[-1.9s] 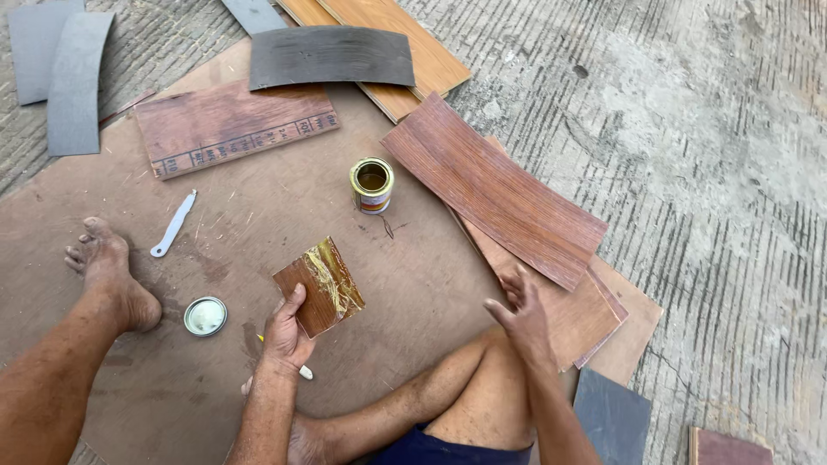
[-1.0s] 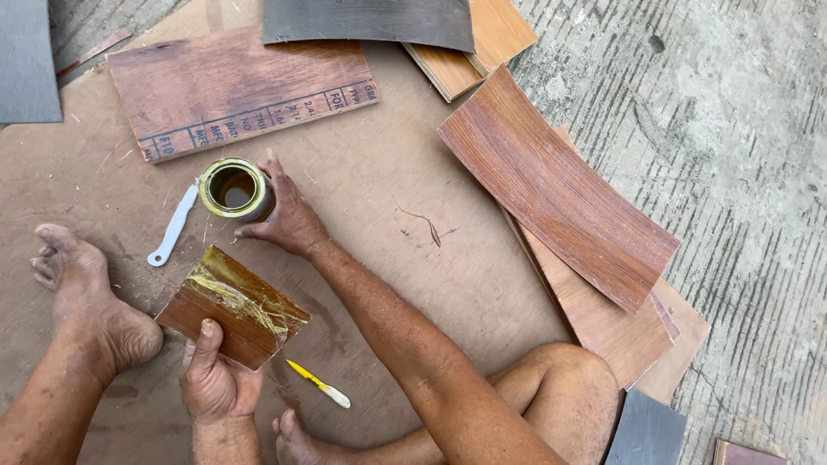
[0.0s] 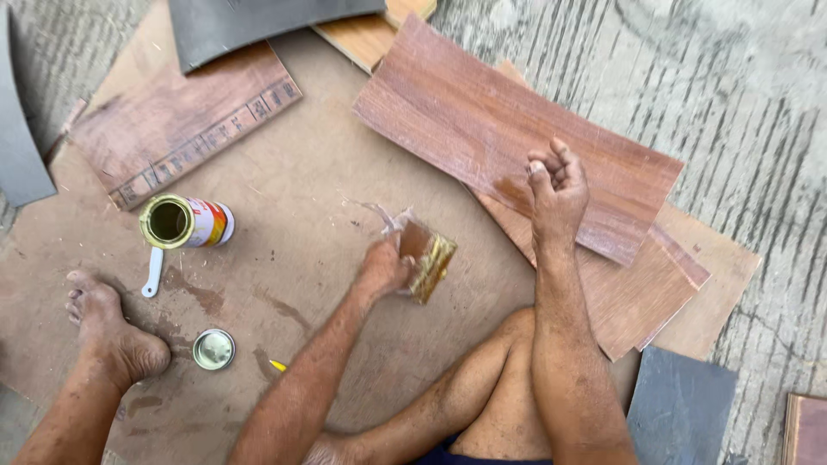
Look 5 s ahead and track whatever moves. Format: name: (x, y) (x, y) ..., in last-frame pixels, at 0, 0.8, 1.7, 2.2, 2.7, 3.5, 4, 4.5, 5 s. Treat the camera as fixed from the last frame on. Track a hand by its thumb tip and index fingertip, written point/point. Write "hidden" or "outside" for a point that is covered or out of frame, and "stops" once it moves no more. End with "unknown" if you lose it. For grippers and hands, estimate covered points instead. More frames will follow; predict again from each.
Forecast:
small glue-stained laminate spreader: (421, 260) (313, 288) (306, 279) (360, 241) (484, 164) (430, 78) (448, 151) (359, 256) (306, 308)
wood-grain laminate sheet with gray back: (514, 142) (490, 136) (556, 212) (551, 211) (545, 203) stops
left hand: (410, 257)/(403, 229) (304, 304)/(307, 275) (300, 293)/(301, 266) (358, 257)/(349, 222) (477, 177)/(485, 163) (429, 94)/(415, 82) (426, 137)/(417, 121) (342, 251)/(345, 236) (290, 305)/(297, 289)
right hand: (537, 166)/(555, 143) (600, 217)/(603, 203) (662, 328)/(648, 307) (563, 286)/(578, 257) (552, 251)/(568, 231) (548, 251)/(563, 230) (550, 251)/(564, 230) (570, 237)/(591, 217) (262, 241)/(257, 171)

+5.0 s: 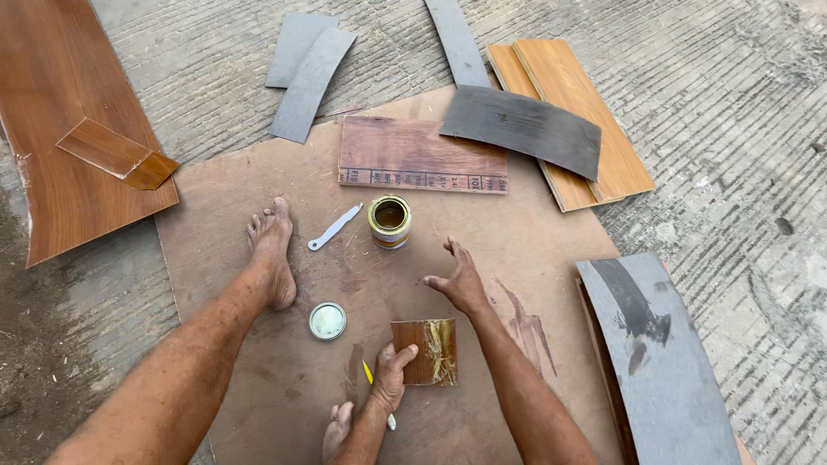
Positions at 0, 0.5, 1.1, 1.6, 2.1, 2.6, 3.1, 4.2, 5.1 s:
open glue can: (389, 221) (419, 235) (789, 425) outside (802, 406) (750, 396) (728, 396) outside outside
small glue-stained laminate spreader: (424, 351) (426, 347) (474, 340) (672, 362) (757, 379) (731, 368) (720, 370) (633, 343) (623, 299)
left hand: (417, 341)/(423, 331) (421, 340)/(424, 335) (467, 344)/(464, 336) (657, 360)/(665, 345) (720, 369)/(737, 366) (695, 357)/(707, 359) (686, 354)/(697, 360) (620, 335)/(628, 320) (619, 294)/(620, 266)
right hand: (423, 280)/(454, 232) (406, 254)/(430, 211) (750, 427)/(798, 402) (790, 431)/outside (748, 408)/outside (708, 403)/(798, 397) (688, 399)/(776, 400) (772, 463)/outside outside/(678, 459)

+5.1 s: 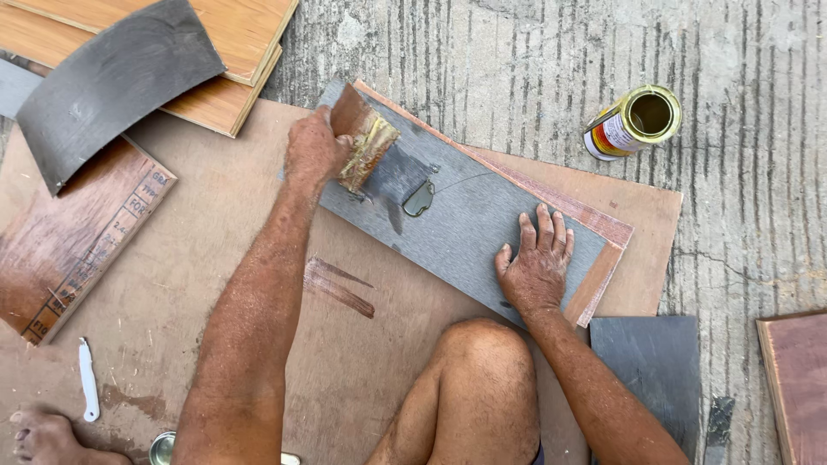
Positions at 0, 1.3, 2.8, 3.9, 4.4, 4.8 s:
small glue-stained laminate spreader: (360, 137) (355, 178) (342, 69) (285, 143) (309, 98) (364, 108)
left hand: (349, 139)/(326, 111) (350, 183)/(317, 165) (329, 70)/(314, 46) (274, 147)/(257, 138) (293, 113)/(281, 100) (347, 118)/(353, 113)
right hand: (508, 250)/(525, 216) (479, 264)/(508, 219) stops

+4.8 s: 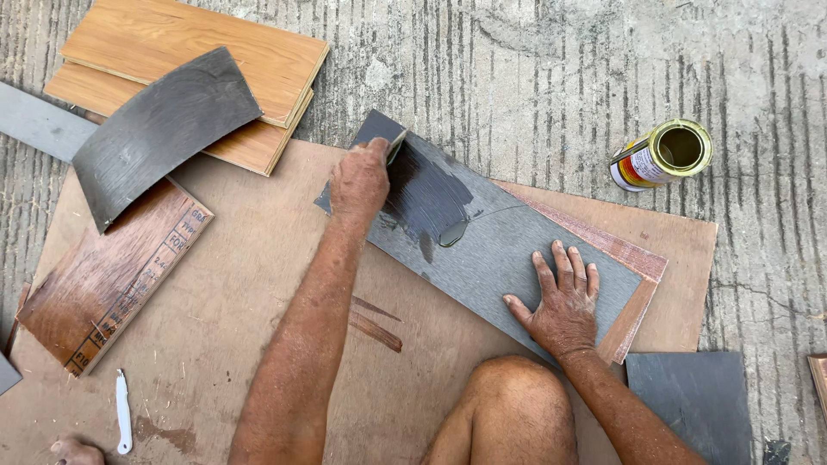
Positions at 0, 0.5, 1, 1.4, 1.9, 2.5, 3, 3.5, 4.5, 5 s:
small glue-stained laminate spreader: (394, 146) (369, 174) (445, 215) (501, 264) (511, 262) (372, 212) (441, 202) (371, 138) (438, 203) (440, 204)
left hand: (378, 156)/(383, 151) (356, 182)/(356, 176) (424, 231)/(420, 229) (464, 270)/(466, 264) (482, 275)/(482, 266) (359, 215)/(351, 201) (431, 211)/(426, 200) (369, 136)/(354, 126) (424, 203)/(415, 192) (436, 207)/(427, 200)
right hand: (507, 300)/(537, 257) (505, 301)/(536, 258) (530, 291)/(542, 259) (548, 292)/(549, 268) (555, 294)/(552, 272) (555, 298)/(554, 277) (567, 303)/(571, 274) (556, 301)/(558, 275) (561, 301)/(567, 274) (555, 328)/(609, 310)

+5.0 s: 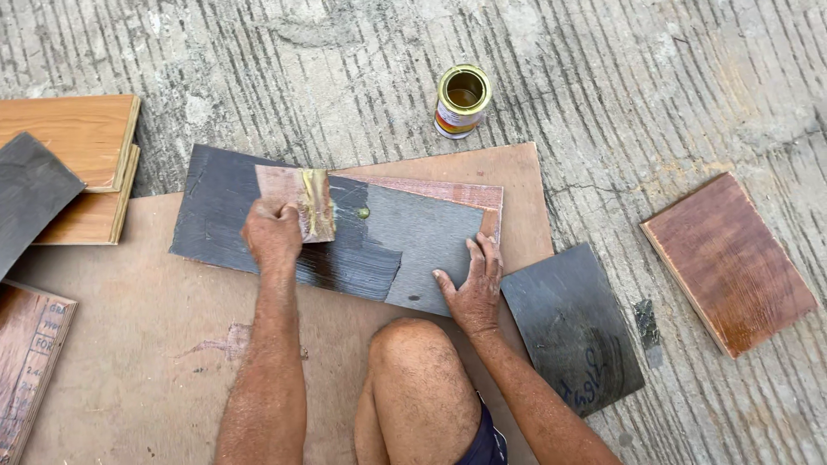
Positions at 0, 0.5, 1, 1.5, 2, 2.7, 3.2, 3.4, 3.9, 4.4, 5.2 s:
small glue-stained laminate spreader: (296, 203) (374, 202) (400, 198) (230, 260) (168, 228) (332, 223) (338, 252) (350, 250) (351, 242) (378, 250) (425, 251)
wood-grain laminate sheet with gray back: (329, 230) (329, 230) (329, 230) (329, 230) (329, 230) (329, 230) (329, 230) (317, 236) (323, 231) (352, 219) (351, 218)
left hand: (292, 206)/(283, 203) (362, 207)/(355, 201) (387, 194)/(376, 188) (229, 263)/(218, 253) (164, 220)/(148, 211) (321, 228)/(314, 211) (331, 257)/(324, 245) (343, 259)/(335, 242) (347, 253)/(340, 234) (368, 266)/(362, 247) (397, 274)/(404, 263)
right hand: (438, 274)/(472, 241) (436, 273)/(471, 241) (438, 272)/(473, 239) (447, 265)/(483, 229) (453, 268)/(488, 234) (443, 271)/(480, 236) (428, 302)/(473, 238) (433, 316)/(452, 260) (454, 213)/(469, 183) (482, 200)/(487, 193) (470, 216)/(485, 197)

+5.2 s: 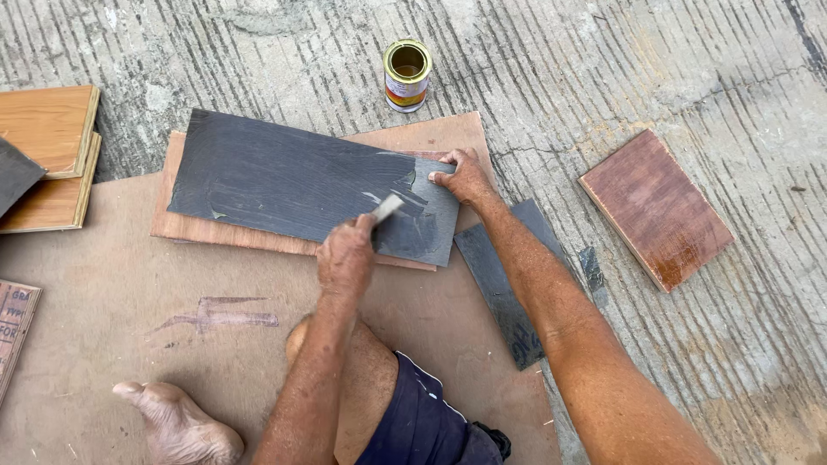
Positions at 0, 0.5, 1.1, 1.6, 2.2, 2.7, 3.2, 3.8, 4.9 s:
small glue-stained laminate spreader: (385, 209) (478, 245) (446, 296) (464, 283) (280, 210) (193, 201) (183, 183) (252, 204) (334, 222)
wood-grain laminate sheet with gray back: (314, 185) (317, 185) (316, 186) (314, 184) (316, 186) (330, 190) (329, 190) (321, 189) (316, 187)
left hand: (360, 231)/(366, 222) (449, 265)/(455, 254) (431, 299)/(440, 290) (454, 298)/(462, 284) (280, 224)/(275, 217) (193, 204)/(173, 197) (185, 187)/(170, 176) (250, 208)/(236, 201) (332, 232)/(321, 223)

